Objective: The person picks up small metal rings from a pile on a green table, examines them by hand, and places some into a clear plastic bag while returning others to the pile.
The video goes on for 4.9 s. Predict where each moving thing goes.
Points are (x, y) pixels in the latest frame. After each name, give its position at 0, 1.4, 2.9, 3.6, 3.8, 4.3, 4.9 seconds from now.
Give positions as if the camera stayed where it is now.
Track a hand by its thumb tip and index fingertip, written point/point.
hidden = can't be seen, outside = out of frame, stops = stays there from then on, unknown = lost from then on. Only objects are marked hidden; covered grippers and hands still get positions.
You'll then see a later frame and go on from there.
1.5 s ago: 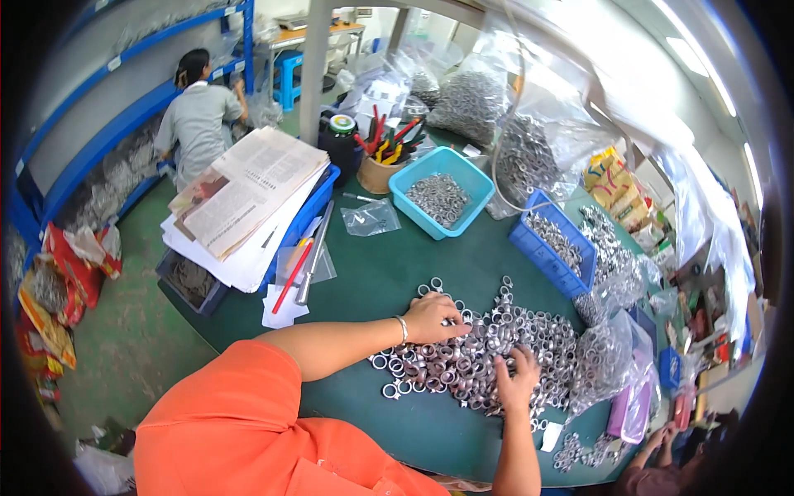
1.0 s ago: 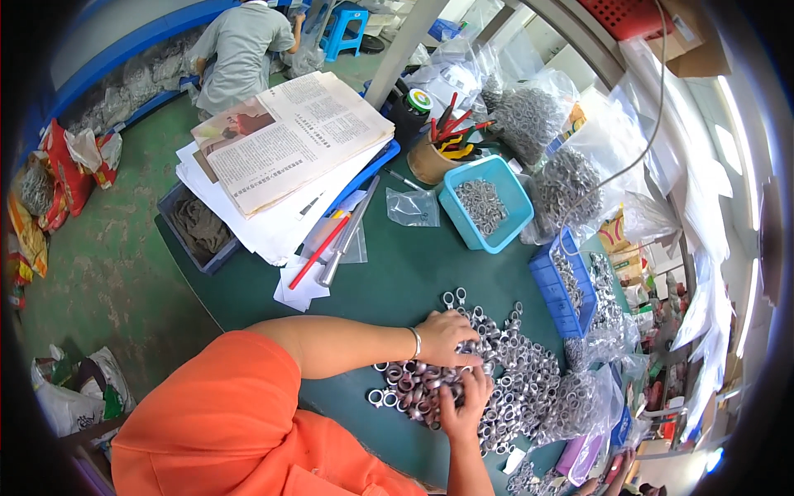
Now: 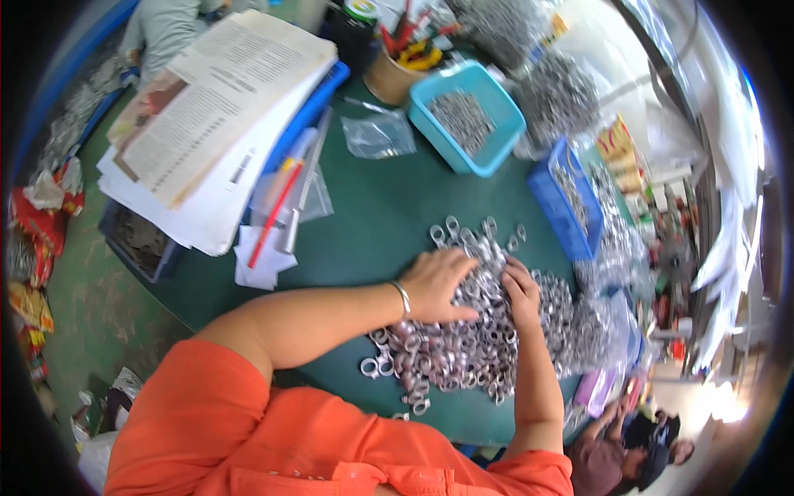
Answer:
pile of metal rings: (459, 329) (458, 338) (438, 312) (470, 328) (474, 329) (474, 329) (452, 322)
clear plastic bag of rings: (598, 332) (598, 332) (598, 332) (598, 332) (593, 335) (592, 341) (581, 338)
left hand: (471, 313)/(474, 263) (479, 246)/(467, 246) (391, 413)/(433, 380) (475, 356)/(520, 332) (497, 356)/(540, 342) (549, 313)/(571, 302) (550, 319)/(548, 318)
right hand: (506, 278)/(503, 271) (475, 233)/(471, 228) (477, 397)/(488, 391) (593, 344)/(630, 355) (603, 325)/(612, 324) (639, 342)/(637, 343) (632, 343)/(630, 343)

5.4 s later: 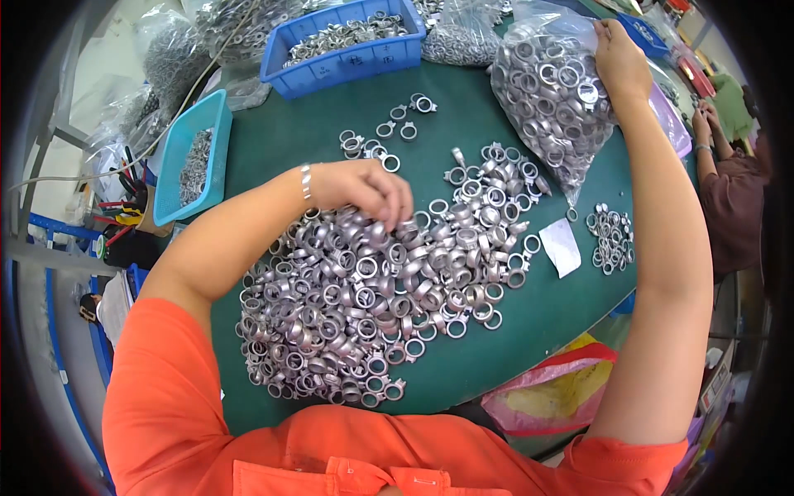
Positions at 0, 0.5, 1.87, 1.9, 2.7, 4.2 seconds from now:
pile of metal rings: (360, 285) (364, 277) (360, 295) (359, 295) (350, 287) (346, 296)
white paper slip: (560, 247) (560, 247) (525, 203) (535, 198) (579, 221) (579, 221)
left hand: (383, 223)/(386, 229) (347, 136)/(358, 131) (356, 262)/(353, 267) (353, 267)/(348, 271) (299, 211)/(298, 215) (362, 168)/(369, 169)
right hand: (596, 23)/(602, 26) (543, 179)/(556, 145) (554, 217)/(545, 206) (561, 217)/(554, 207) (542, 68)/(541, 64) (361, 175)/(364, 170)

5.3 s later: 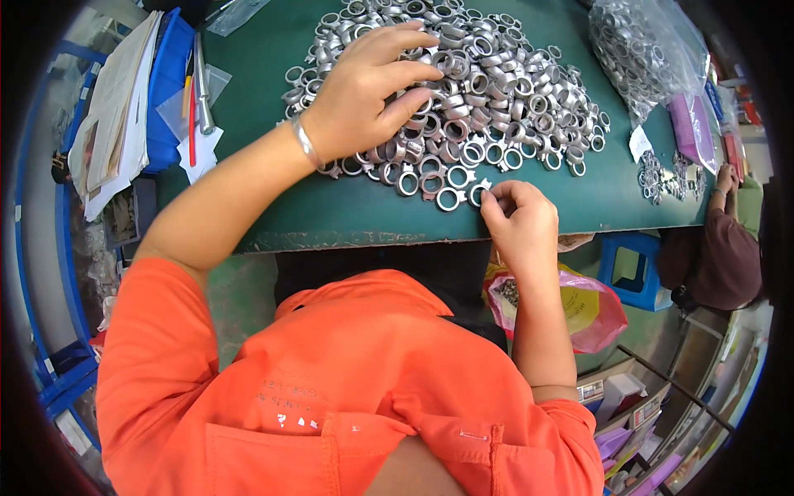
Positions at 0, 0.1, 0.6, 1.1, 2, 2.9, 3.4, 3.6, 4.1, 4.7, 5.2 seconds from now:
metal ring: (479, 195) (484, 194) (448, 233) (443, 239) (423, 245) (392, 240) (382, 230) (380, 229) (376, 226) hidden hidden
metal ring: (448, 200) (448, 200) (448, 200) (448, 200) (448, 200) (428, 228) (427, 234) (426, 235) (396, 243) hidden hidden
metal ring: hidden hidden (429, 186) (429, 186) (429, 186) (429, 186) (429, 186) (429, 186) (433, 189) (417, 224) (420, 224)
left hand: (418, 86)/(435, 72) (407, 114)/(427, 93) (433, 252)/(432, 240) (419, 251)/(415, 242) (412, 241)/(428, 216) (412, 247)/(416, 239) (409, 236)/(411, 226) (407, 233)/(412, 222) (401, 219)/(409, 219) (409, 243)/(410, 233) (411, 241)/(412, 228)
right hand: (491, 197)/(497, 198) (495, 196)/(497, 195) (467, 227)/(461, 212) (465, 241)/(447, 215) (442, 258)/(436, 242) (424, 250)/(430, 213) (426, 248)/(450, 226) (432, 249)/(447, 233) (438, 205)/(444, 191) (434, 233)/(427, 206) (424, 242)/(438, 214)

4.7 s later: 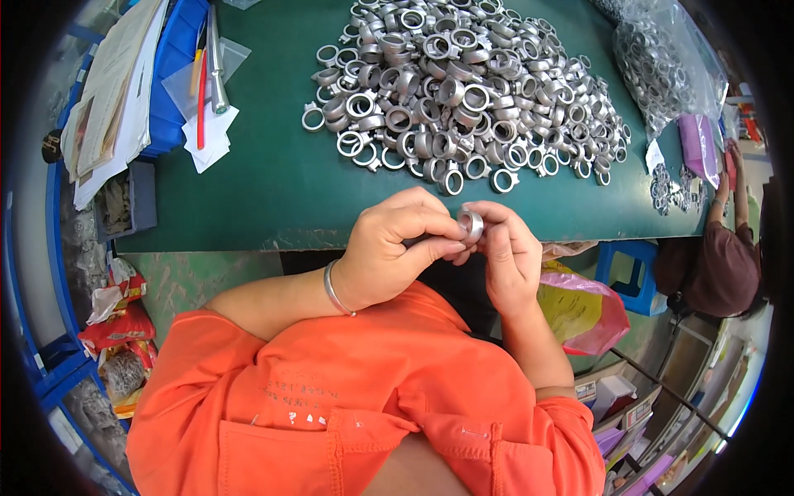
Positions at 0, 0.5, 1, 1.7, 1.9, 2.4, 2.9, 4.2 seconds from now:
metal ring: (470, 227) (475, 227) (437, 221) (424, 234) (421, 231) hidden hidden hidden
metal ring: (504, 181) (504, 181) (502, 188) (480, 227) (483, 227) (440, 236) (421, 213) (414, 220)
metal ring: (476, 166) (476, 166) (476, 166) (476, 166) (476, 166) (476, 166) (494, 199) (544, 228)
left hand: (455, 246)/(459, 235) (456, 244)/(460, 231) (429, 202)/(447, 206) (459, 242)/(463, 233) (457, 237)/(459, 225) (441, 197)/(465, 214) (457, 222)/(456, 220) (442, 231)/(440, 222)
right hand: (477, 236)/(471, 208) (467, 245)/(487, 217) (498, 203)/(504, 191) (471, 245)/(482, 207) (469, 240)/(489, 209) (487, 231)/(492, 220) (491, 216)/(494, 208) (548, 216)/(555, 185)

